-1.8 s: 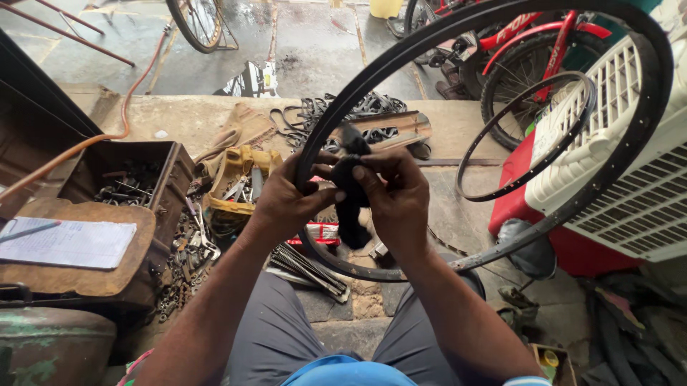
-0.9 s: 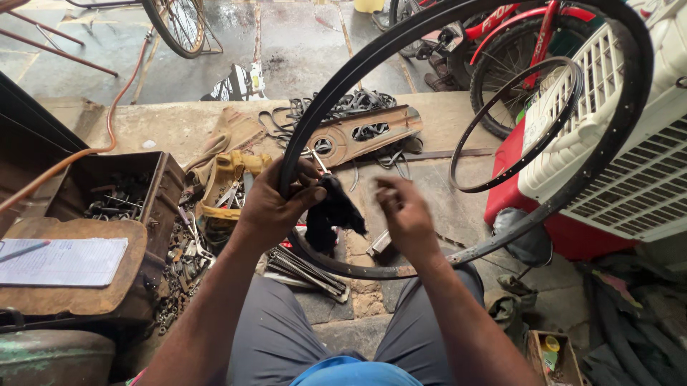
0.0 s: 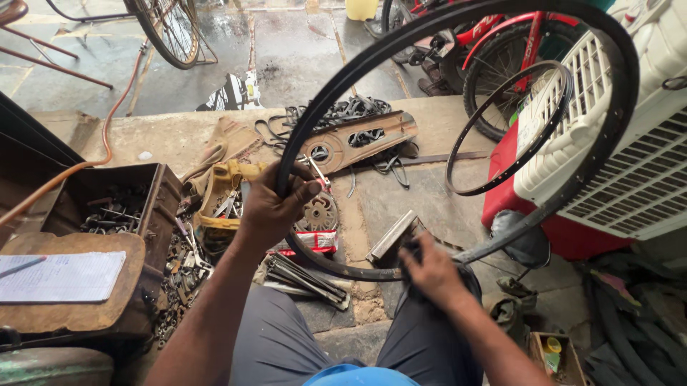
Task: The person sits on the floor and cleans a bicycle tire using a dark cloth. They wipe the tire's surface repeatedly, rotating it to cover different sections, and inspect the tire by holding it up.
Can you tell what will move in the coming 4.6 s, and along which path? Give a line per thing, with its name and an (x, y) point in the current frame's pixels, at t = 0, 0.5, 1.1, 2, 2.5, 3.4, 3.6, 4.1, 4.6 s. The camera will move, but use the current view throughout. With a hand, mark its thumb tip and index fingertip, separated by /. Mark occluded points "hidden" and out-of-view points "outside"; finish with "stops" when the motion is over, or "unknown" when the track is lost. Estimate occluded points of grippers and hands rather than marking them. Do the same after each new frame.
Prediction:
black bicycle wheel rim: (354, 70) (377, 86) (379, 84) (372, 89) (363, 92) (536, 230) (534, 233) (520, 235) (511, 231)
dark cloth: (411, 255) (330, 260) (306, 241) (364, 271) (366, 273) (434, 244) (390, 266) (295, 239) (308, 255)
left hand: (317, 184)/(309, 181) (331, 180)/(320, 177) (330, 177)/(320, 176) (322, 178)/(316, 183) (319, 180)/(313, 188) (290, 173)/(287, 178) (295, 172)/(291, 178) stops
right hand: (396, 255)/(406, 242) (320, 275)/(329, 241) (303, 254)/(307, 234) (354, 271)/(354, 258) (358, 274)/(351, 257) (434, 217)/(439, 218) (390, 248)/(395, 243) (296, 263)/(307, 231) (312, 270)/(318, 242)

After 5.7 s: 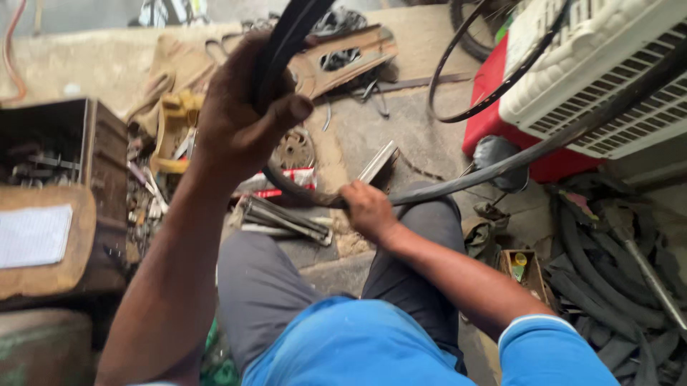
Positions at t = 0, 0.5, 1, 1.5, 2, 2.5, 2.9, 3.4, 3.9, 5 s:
black bicycle wheel rim: (531, 153) (535, 158) (523, 158) (516, 161) (517, 162) (513, 155) (518, 158) (515, 164) (501, 168) (520, 154)
dark cloth: (341, 200) (358, 207) (337, 206) (323, 205) (295, 200) (374, 199) (415, 165) (362, 207) (301, 208) (263, 193)
left hand: (299, 101)/(285, 79) (266, 113)/(263, 125) (257, 114)/(255, 124) (257, 114)/(256, 128) (258, 113)/(254, 127) (240, 113)/(239, 127) (240, 114)/(237, 131) (243, 118)/(240, 136) (250, 123)/(252, 133) (243, 111)/(243, 122)
right hand: (344, 202)/(342, 195) (345, 216)/(343, 195) (322, 220)/(324, 181) (313, 222)/(314, 181) (294, 223)/(298, 173) (370, 190)/(372, 164) (404, 165)/(423, 135) (364, 230)/(362, 197) (292, 220)/(299, 191) (271, 206)/(271, 169)

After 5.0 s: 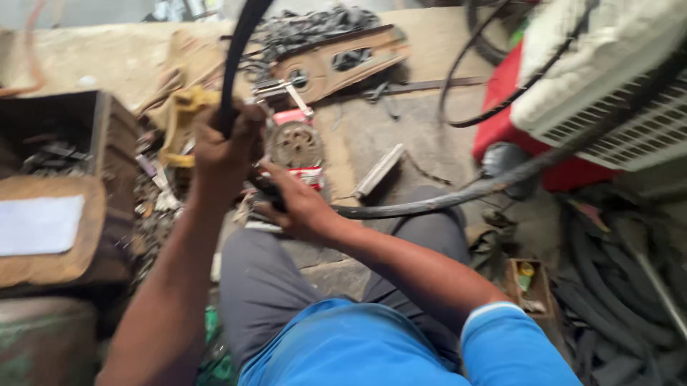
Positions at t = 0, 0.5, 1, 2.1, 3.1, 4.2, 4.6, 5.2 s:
black bicycle wheel rim: (531, 166) (556, 195) outside outside outside outside outside outside
dark cloth: (268, 193) outside outside outside outside outside (505, 177) outside
left hand: (252, 111)/(251, 123) (387, 91)/(385, 67) (422, 157)/(427, 138) (494, 80)/(464, 49) (375, 31)/(353, 35) (461, 49)/(425, 36) (369, 70)/(346, 62) (510, 52)/outside
right hand: (276, 206)/(277, 170) outside outside outside outside outside (565, 167)/(519, 163) outside

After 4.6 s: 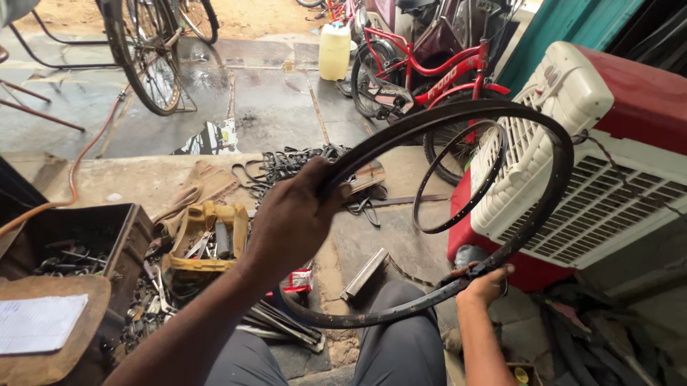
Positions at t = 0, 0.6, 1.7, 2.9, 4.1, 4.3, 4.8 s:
black bicycle wheel rim: (413, 123) (445, 135) (393, 113) (411, 121) (617, 123) (449, 158) (455, 127)
dark cloth: (472, 273) (522, 114) (481, 263) (466, 271) (451, 179) (507, 119) (585, 131)
left hand: (343, 188)/(330, 184) (411, 180)/(402, 153) (324, 205)/(295, 205) (353, 184)/(337, 177) (441, 219)/(441, 218) (420, 205)/(395, 213) (391, 203)/(369, 214)
right hand: (517, 263)/(481, 260) (495, 124)/(535, 107) (532, 245)/(503, 241) (501, 262)/(472, 259) (426, 192)/(471, 153) (479, 130)/(509, 115) (645, 93)/(618, 121)

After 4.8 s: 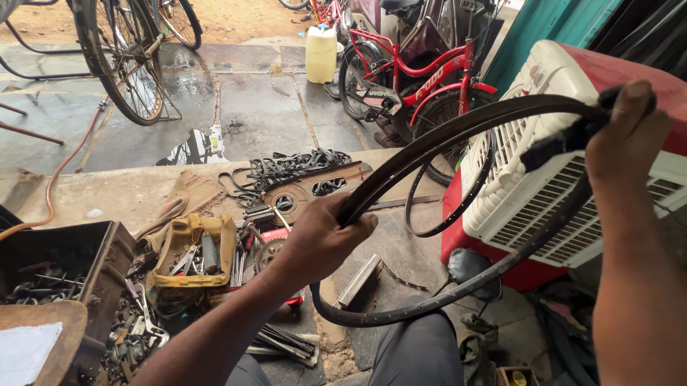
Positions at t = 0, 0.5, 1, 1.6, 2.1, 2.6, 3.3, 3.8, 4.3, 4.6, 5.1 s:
black bicycle wheel rim: (440, 137) (422, 139) (397, 120) (423, 143) (420, 146) (393, 128) (615, 224) (487, 167) (456, 165) (409, 147) (413, 223)
dark cloth: (574, 134) (515, 249) (475, 298) (325, 299) (340, 304) (359, 313) (524, 119) (623, 104) (492, 265) (506, 243) (566, 124)
left hand: (376, 220)/(354, 232) (351, 223)/(339, 235) (331, 212)/(324, 224) (340, 218)/(334, 222) (336, 224)/(323, 237) (322, 215)/(317, 225) (406, 221)/(405, 200) (400, 247)/(402, 223) (369, 266)/(368, 244) (319, 303)/(310, 271) (420, 260)/(409, 222)
right hand: (633, 95)/(607, 123) (563, 232)/(536, 228) (481, 290)/(477, 302) (282, 305)/(294, 276) (315, 308)/(326, 298) (356, 320)/(357, 294) (426, 166)/(409, 130) (570, 109)/(592, 81) (505, 238)/(532, 251) (514, 218)/(546, 224) (470, 163)/(420, 135)

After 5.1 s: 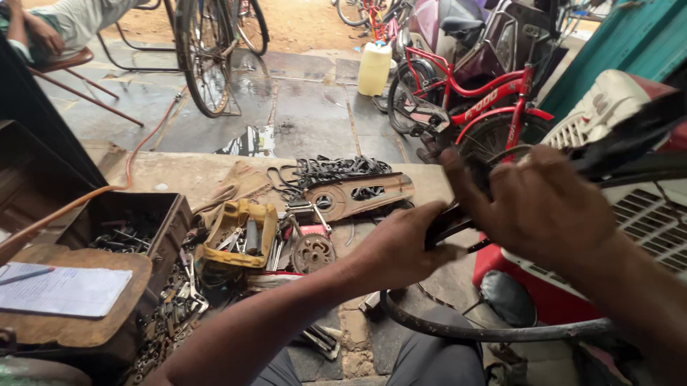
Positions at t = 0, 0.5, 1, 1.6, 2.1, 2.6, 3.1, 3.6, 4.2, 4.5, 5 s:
black bicycle wheel rim: (456, 218) (525, 166) (499, 154) (543, 313) (538, 299) (534, 301) (534, 296) (510, 279) (505, 278) stops
dark cloth: (617, 139) outside (486, 320) (411, 312) (384, 314) (376, 314) (347, 293) (452, 350) (444, 345) stops
left hand: (460, 251)/(452, 218) (415, 248)/(406, 239) (395, 239)/(384, 236) (375, 212)/(367, 213) (360, 209)/(352, 211) (347, 209)/(342, 216) (340, 207)/(333, 217) (353, 196)/(339, 195) (349, 201)/(333, 202) stops
right hand: (518, 169)/(473, 138) outside (487, 304)/(487, 320) (397, 299)/(413, 298) (372, 318)/(378, 285) (366, 314)/(372, 275) (344, 309)/(345, 268) (440, 310)/(449, 307) (393, 331)/(396, 324) (393, 327)/(396, 316) (392, 327)/(393, 313)

